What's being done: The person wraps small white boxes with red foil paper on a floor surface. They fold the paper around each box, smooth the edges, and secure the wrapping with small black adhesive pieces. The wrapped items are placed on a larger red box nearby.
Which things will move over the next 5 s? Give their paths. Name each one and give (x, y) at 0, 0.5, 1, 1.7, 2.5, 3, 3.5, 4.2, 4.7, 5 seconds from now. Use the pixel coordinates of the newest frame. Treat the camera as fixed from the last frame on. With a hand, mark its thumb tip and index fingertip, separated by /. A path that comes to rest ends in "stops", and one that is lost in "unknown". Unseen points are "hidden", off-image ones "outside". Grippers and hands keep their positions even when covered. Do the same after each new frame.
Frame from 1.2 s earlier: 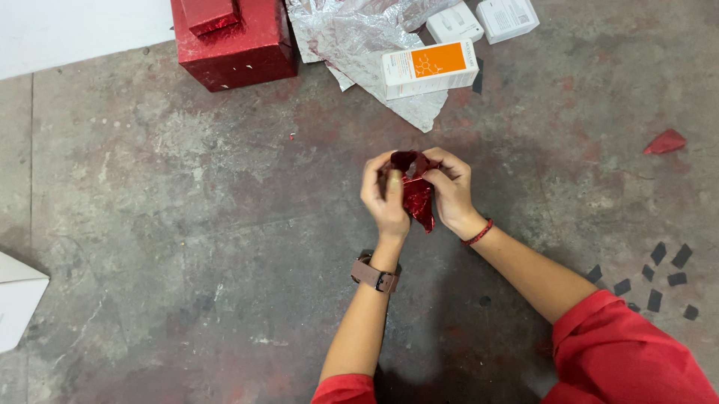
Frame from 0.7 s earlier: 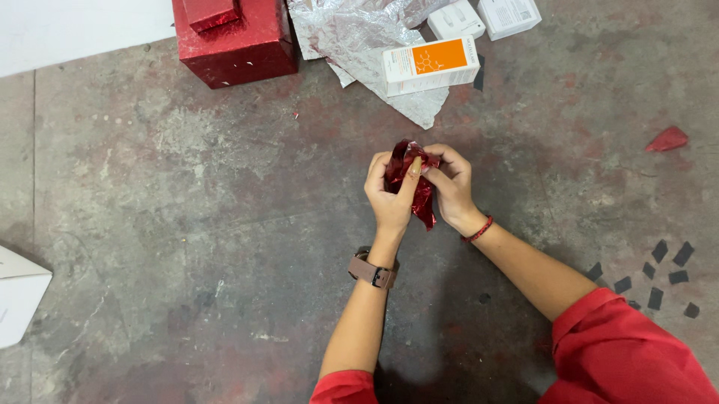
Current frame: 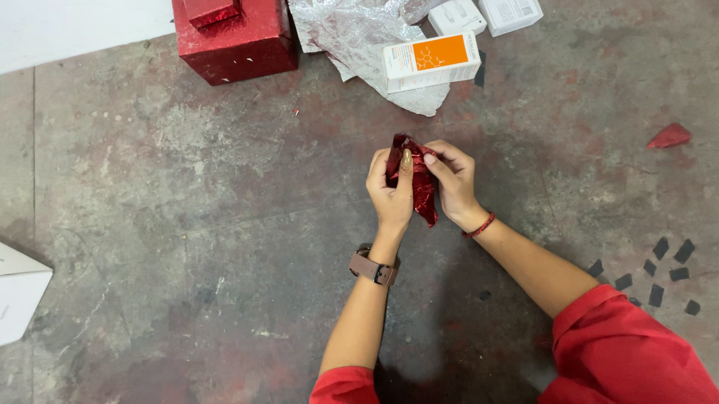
left hand: (409, 155)/(408, 152) (418, 160)/(410, 151) (398, 158)/(393, 140) (407, 158)/(394, 160) (413, 162)/(376, 139) (403, 159)/(391, 163) (402, 158)/(385, 153) (408, 160)/(406, 149) (403, 154)/(392, 135) (407, 154)/(402, 139)
right hand: (428, 156)/(420, 153) (426, 155)/(419, 153) (427, 154)/(420, 152) (426, 153)/(419, 149) (424, 152)/(417, 150) (424, 153)/(418, 149) (424, 154)/(417, 149) (425, 153)/(418, 150) (426, 153)/(418, 150) (421, 155)/(420, 133)

